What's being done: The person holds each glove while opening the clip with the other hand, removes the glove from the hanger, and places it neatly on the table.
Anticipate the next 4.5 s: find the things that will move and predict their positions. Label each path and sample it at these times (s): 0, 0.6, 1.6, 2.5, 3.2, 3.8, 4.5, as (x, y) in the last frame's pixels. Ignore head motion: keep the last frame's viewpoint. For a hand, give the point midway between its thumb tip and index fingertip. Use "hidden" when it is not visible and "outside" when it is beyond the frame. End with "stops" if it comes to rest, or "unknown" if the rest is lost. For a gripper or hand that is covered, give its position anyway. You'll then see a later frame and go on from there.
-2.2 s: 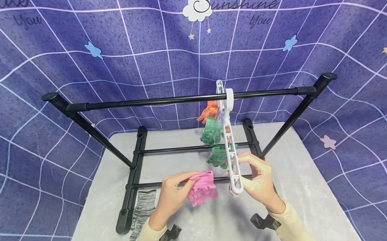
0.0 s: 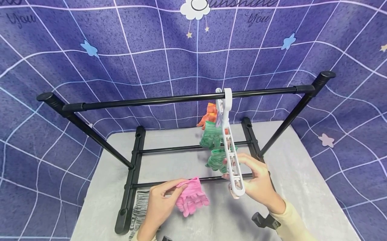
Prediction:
pink glove: (192, 197) (188, 199) (179, 205) (176, 206) (176, 206) (173, 208) (166, 212)
left hand: (183, 183) (179, 186) (170, 189) (166, 191) (166, 191) (164, 194) (160, 192)
right hand: (221, 171) (231, 165) (230, 145) (219, 147) (218, 148) (219, 148) (225, 145)

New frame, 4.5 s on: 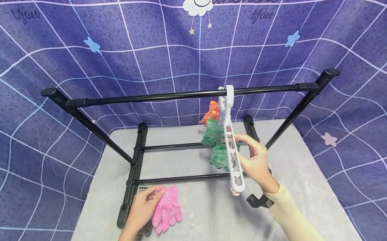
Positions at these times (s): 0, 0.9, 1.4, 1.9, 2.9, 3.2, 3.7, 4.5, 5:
pink glove: (167, 208) (166, 207) (167, 208) (166, 209) (167, 209) (167, 209) (160, 198) stops
left hand: (161, 188) (160, 188) (159, 189) (158, 190) (156, 192) (155, 190) (154, 189) (154, 182) (162, 174)

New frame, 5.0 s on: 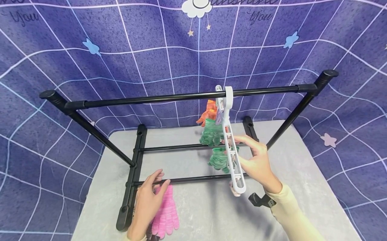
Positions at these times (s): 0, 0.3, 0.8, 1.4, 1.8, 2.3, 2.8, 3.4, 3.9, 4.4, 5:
left hand: (162, 175) (171, 171) (187, 164) (200, 156) (205, 154) (211, 151) (216, 151) stops

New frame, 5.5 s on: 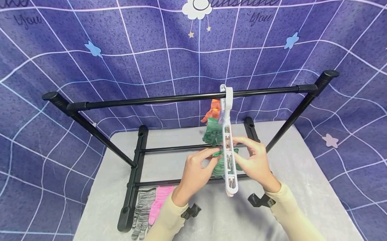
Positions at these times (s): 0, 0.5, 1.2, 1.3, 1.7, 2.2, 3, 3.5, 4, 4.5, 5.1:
green striped glove: (221, 165) (223, 166) (224, 166) (224, 167) (224, 167) (223, 168) (221, 171) (218, 167) (217, 168) stops
left hand: (216, 154) (217, 153) (217, 154) (217, 154) (218, 155) (217, 155) (216, 155) (211, 152) (212, 153) (211, 155) (208, 154)

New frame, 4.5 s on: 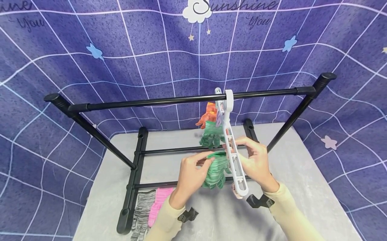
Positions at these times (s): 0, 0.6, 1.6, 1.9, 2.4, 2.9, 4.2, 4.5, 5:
green striped glove: (216, 170) (214, 170) (212, 174) (210, 175) (208, 178) (208, 180) (199, 191) (200, 196) (201, 195)
white clip hanger: (229, 137) (229, 136) (229, 137) (229, 137) (228, 137) (227, 137) (221, 135) (219, 134) (217, 133)
left hand: (211, 156) (208, 155) (205, 160) (203, 161) (202, 163) (201, 165) (191, 173) (189, 176) (189, 179)
right hand: (225, 148) (226, 148) (226, 150) (226, 150) (224, 151) (225, 150) (229, 131) (226, 126) (224, 123)

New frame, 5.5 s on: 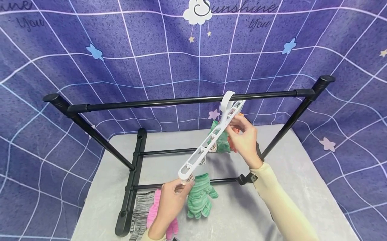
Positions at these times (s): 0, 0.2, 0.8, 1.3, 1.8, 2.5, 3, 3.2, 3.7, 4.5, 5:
green striped glove: (200, 196) (200, 196) (195, 203) (190, 211) (185, 208) (185, 207) (183, 209) stops
left hand: (190, 183) (190, 182) (185, 185) (182, 189) (181, 191) (180, 195) (177, 197) (177, 198) (176, 199) stops

